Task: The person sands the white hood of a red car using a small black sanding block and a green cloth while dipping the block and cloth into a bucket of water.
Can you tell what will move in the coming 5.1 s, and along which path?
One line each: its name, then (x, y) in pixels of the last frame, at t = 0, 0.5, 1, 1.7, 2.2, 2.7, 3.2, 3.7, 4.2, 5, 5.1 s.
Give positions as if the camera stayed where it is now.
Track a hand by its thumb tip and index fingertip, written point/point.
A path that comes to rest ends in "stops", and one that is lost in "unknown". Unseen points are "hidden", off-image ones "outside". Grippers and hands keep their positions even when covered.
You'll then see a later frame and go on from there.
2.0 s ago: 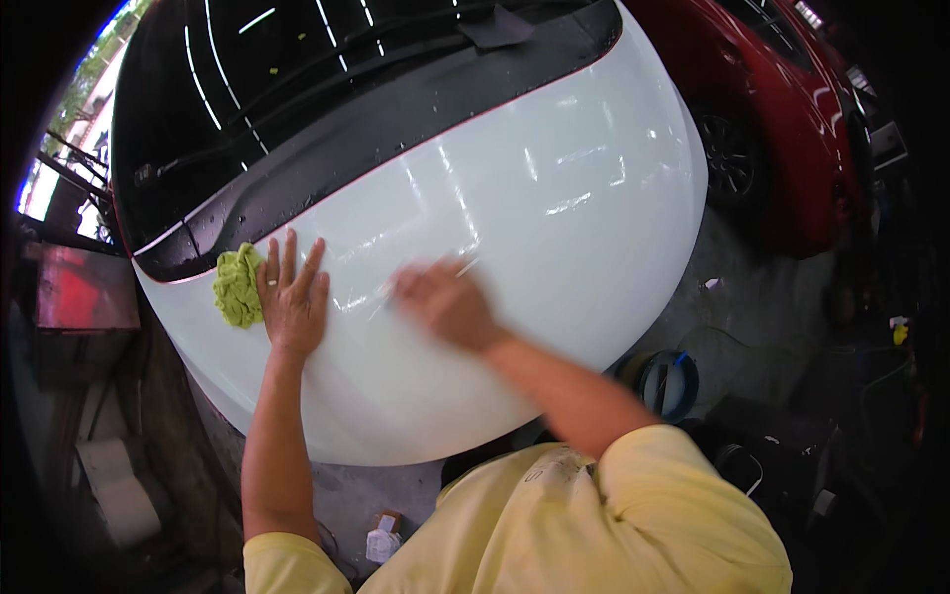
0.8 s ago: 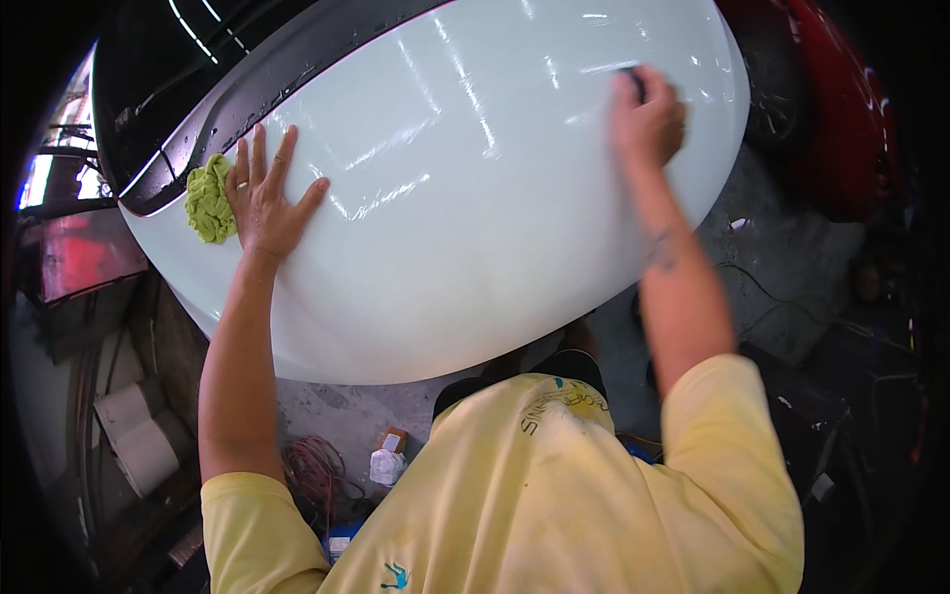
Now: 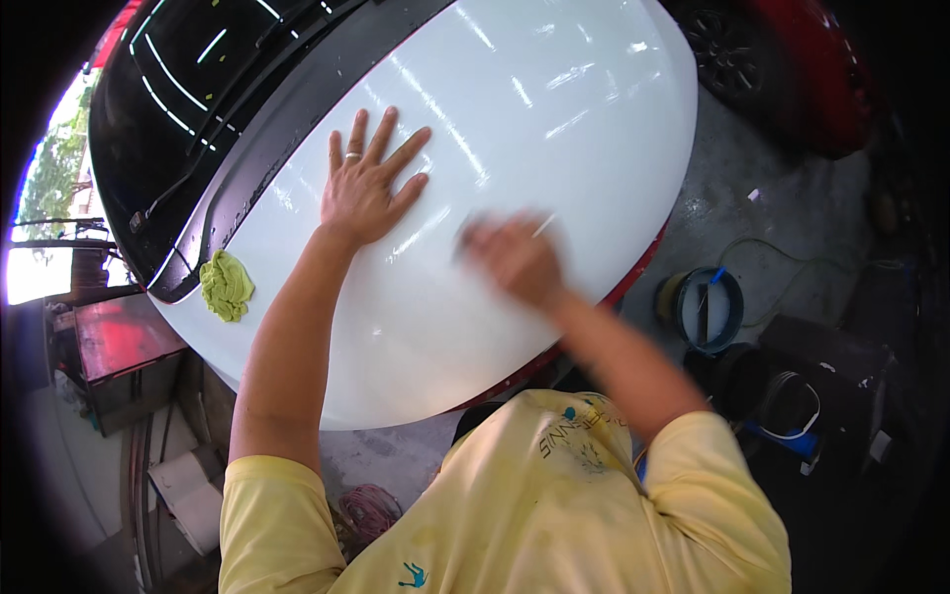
small black sanding block: (469, 236) (432, 231) (395, 238) (577, 75) (609, 88) (645, 105) (651, 137) (733, 268) (765, 355) (748, 405) (754, 417)
left hand: (420, 176)/(425, 137) (371, 134)/(376, 110) (315, 223)/(321, 187) (314, 281)/(299, 245) (328, 277)/(305, 239) (442, 250)/(439, 200) (547, 265)/(546, 217) (345, 333)/(306, 308) (337, 332)/(293, 336) (263, 279)/(218, 294) (245, 255)/(204, 260)
right hand: (476, 248)/(472, 233) (443, 234)/(439, 219) (401, 248)/(394, 231) (540, 105)/(552, 95) (577, 99)/(589, 89) (612, 115)/(622, 104) (640, 146)/(655, 128) (695, 444)/(704, 438) (755, 358)/(763, 351) (740, 408)/(751, 400) (742, 416)/(753, 409)

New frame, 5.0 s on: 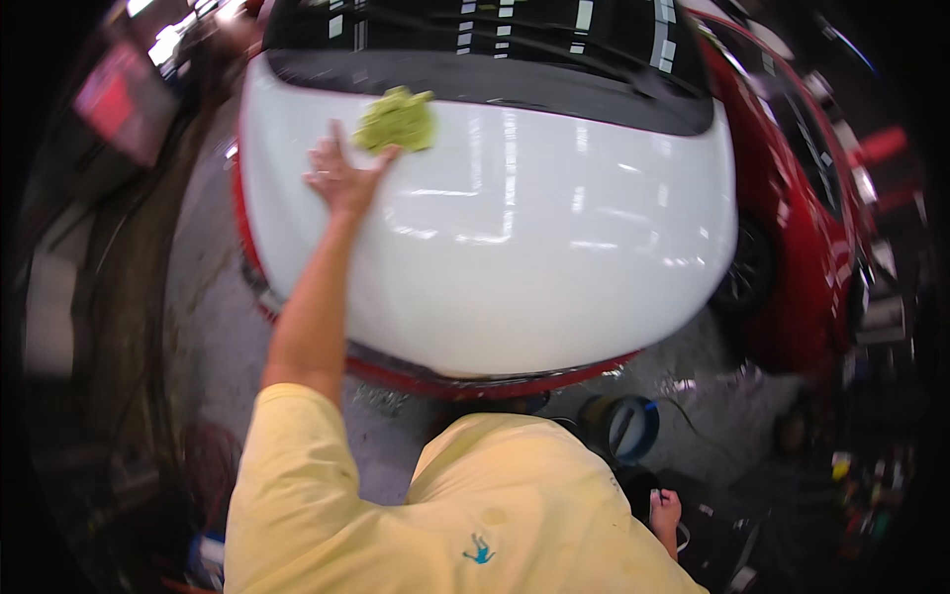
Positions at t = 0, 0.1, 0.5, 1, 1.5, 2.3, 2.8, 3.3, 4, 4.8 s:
green cloth: (396, 122) (396, 122) (598, 153) (723, 169) (733, 180) (632, 177) stops
small black sanding block: (659, 496) (660, 508) (686, 456) (709, 397) hidden hidden hidden (658, 501) (633, 534) (633, 455)
dark sandpaper sheet with yellow back: (649, 89) (649, 89) (649, 89) (649, 89) (649, 89) (649, 89) (628, 76) (692, 186) (702, 383) (618, 410)
left hand: (399, 154)/(344, 124) (417, 124)/(373, 88) (591, 158)/(585, 139) (706, 170)/(706, 158) (717, 185)/(714, 168) (657, 116)/(645, 88) (631, 82)/(620, 74) (683, 172)/(673, 168) (704, 365)/(698, 366) (610, 425)/(615, 416)
right hand: (653, 496)/(661, 493) (651, 504)/(660, 502) (627, 513)/(634, 516) (704, 397)/(708, 393) (679, 459)/(676, 467) (683, 490)/(681, 497) (672, 536)/(668, 543) (654, 496)/(656, 501) (633, 525)/(634, 528) (635, 454)/(634, 454)

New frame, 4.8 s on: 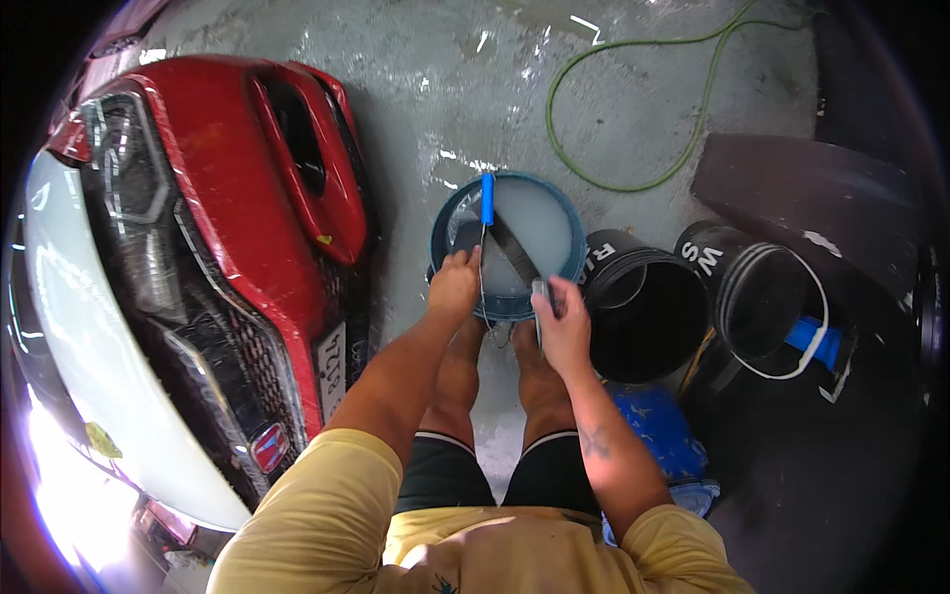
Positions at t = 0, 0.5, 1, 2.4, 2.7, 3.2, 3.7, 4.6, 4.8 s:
small black sanding block: (543, 294) (557, 276) (569, 260) (122, 512) (128, 528) (118, 527) (121, 543) outside outside
dark sandpaper sheet with yellow back: (466, 241) (425, 266) (368, 304) (121, 510) (133, 528) (135, 512) (142, 520) (131, 523) (126, 532)
left hand: (478, 275)/(476, 250) (487, 271)/(485, 270) (375, 305)/(372, 285) (124, 503)/(113, 471) (122, 503)/(121, 497) (123, 484)/(120, 467) (129, 491)/(142, 486) (118, 501)/(119, 493) (113, 515)/(114, 502)
right hand: (536, 297)/(550, 281) (525, 245)/(536, 237) (560, 249)/(566, 240) (155, 515)/(102, 509) (140, 541)/(105, 506) (129, 527)/(109, 497) (146, 538)/(107, 512) unknown

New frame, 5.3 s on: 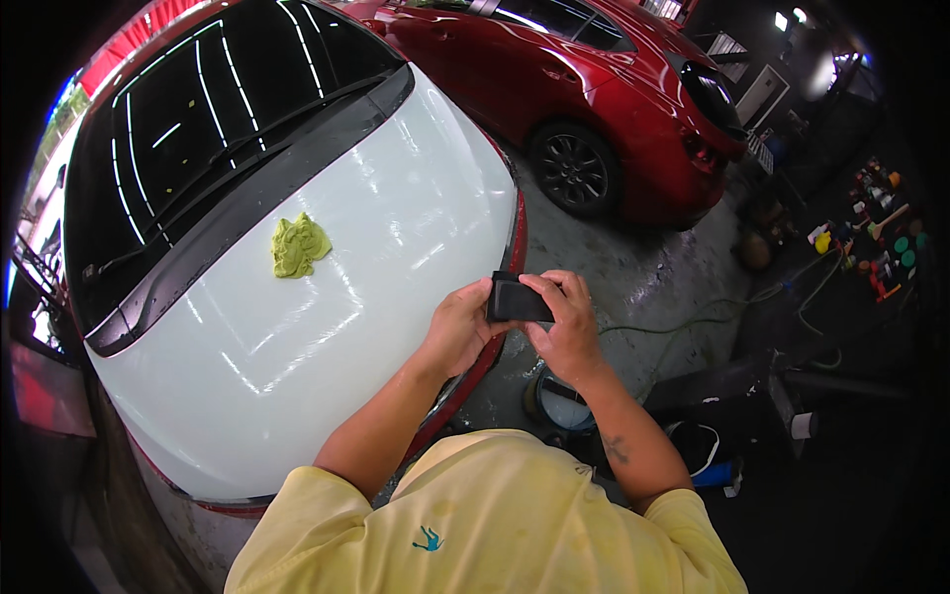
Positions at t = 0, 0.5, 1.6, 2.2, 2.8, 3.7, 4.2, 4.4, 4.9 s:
green cloth: (298, 247) (298, 247) (298, 247) (298, 247) (385, 241) (551, 387) (539, 364) (533, 353) (513, 314)
small black sanding block: (527, 300) (526, 304) (461, 345) (518, 332) (553, 375) (576, 405) (562, 409) (557, 411) (614, 375)
dark sandpaper sheet with yellow back: (514, 297) (520, 304) (461, 345) (518, 332) (553, 375) (576, 405) (562, 409) (557, 411) (614, 375)
left hand: (483, 277)/(514, 281) (492, 290)/(520, 290) (470, 352)/(473, 333) (418, 309)/(391, 274) (406, 252)/(383, 230) (563, 391)/(553, 378) (541, 404)/(538, 398) (541, 394)/(531, 385) (527, 320)/(512, 308)
right hand: (525, 324)/(522, 278) (529, 319)/(525, 284) (476, 359)/(459, 343) (522, 346)/(519, 319) (642, 442)/(651, 428) (573, 403)/(577, 407) (538, 423)/(537, 428) (557, 409)/(560, 412) (608, 376)/(613, 376)

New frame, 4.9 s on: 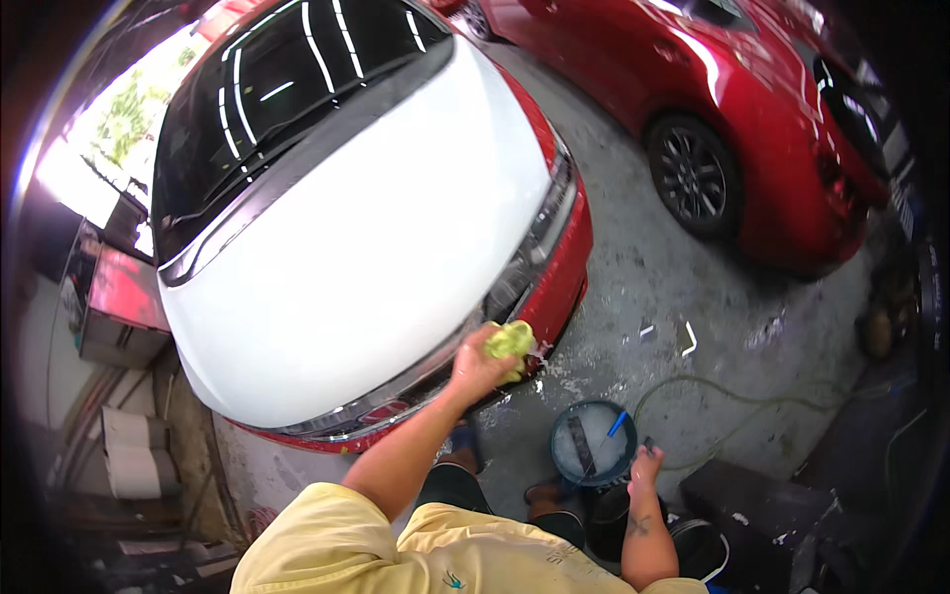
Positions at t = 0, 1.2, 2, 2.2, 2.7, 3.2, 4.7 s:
green cloth: (509, 346) (277, 246) (272, 253) (274, 249) (281, 238) (335, 191) (328, 193)
small black sanding block: (649, 445) (430, 124) (297, 222) (367, 155) (346, 213) (443, 103) hidden
dark sandpaper sheet with yellow back: (649, 445) (430, 124) (297, 222) (367, 155) (346, 213) (443, 103) hidden
left hand: (518, 359)/(511, 339) (275, 253)/(260, 235) (271, 257)/(255, 240) unknown
right hand: (640, 444)/(649, 445) (422, 124)/(429, 115) (294, 233)/(293, 222) (366, 160)/(366, 150) (344, 227)/(340, 210) (441, 104)/(449, 100) (391, 158)/(393, 143)

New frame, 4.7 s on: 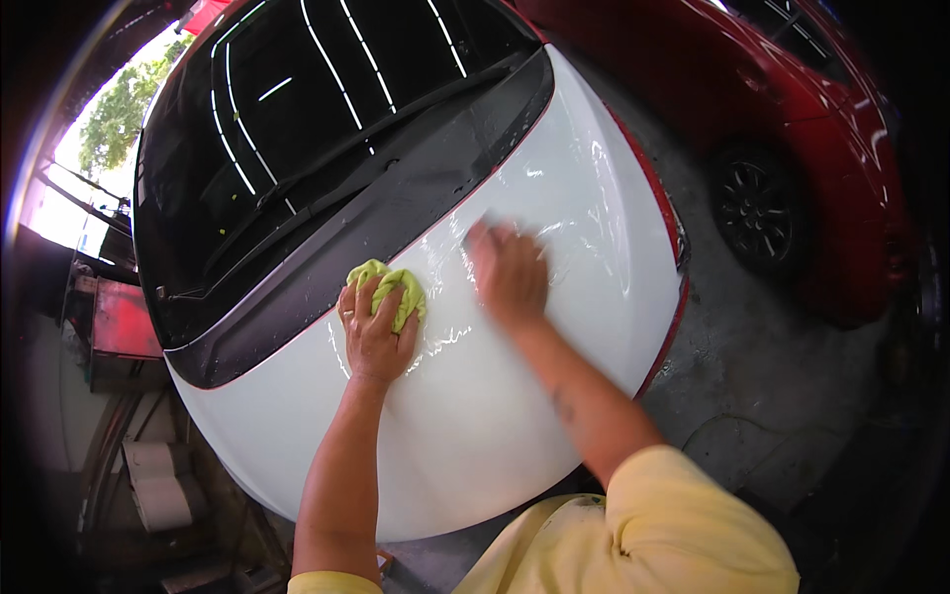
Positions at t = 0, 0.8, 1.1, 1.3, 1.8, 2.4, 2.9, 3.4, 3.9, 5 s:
green cloth: (386, 293) (397, 290) (390, 302) (397, 293) (387, 299) (382, 284) (392, 256) (414, 256) (416, 270) (428, 240)
small black sanding block: hidden (580, 105) (576, 179) (583, 89) (563, 120) (536, 219) (561, 228) (583, 160) (578, 135) hidden
dark sandpaper sheet with yellow back: hidden (582, 105) (579, 181) (585, 89) (562, 121) (533, 212) (561, 211) (587, 149) (584, 129) (543, 271)
left hand: (410, 314)/(401, 289) (421, 309)/(412, 281) (411, 322)/(400, 296) (418, 312)/(407, 283) (414, 314)/(404, 287) (410, 309)/(397, 283) (419, 296)/(403, 271) (434, 292)/(418, 269) (430, 300)/(417, 275) (380, 579)/(380, 581)
right hand: (479, 246)/(482, 224) (578, 111)/(587, 99) (575, 186)/(583, 164) (580, 103)/(583, 84) (561, 128)/(571, 117) (536, 228)/(542, 206) (557, 240)/(569, 224) (574, 165)/(584, 153) (570, 137)/(580, 125) (617, 546)/(620, 540)

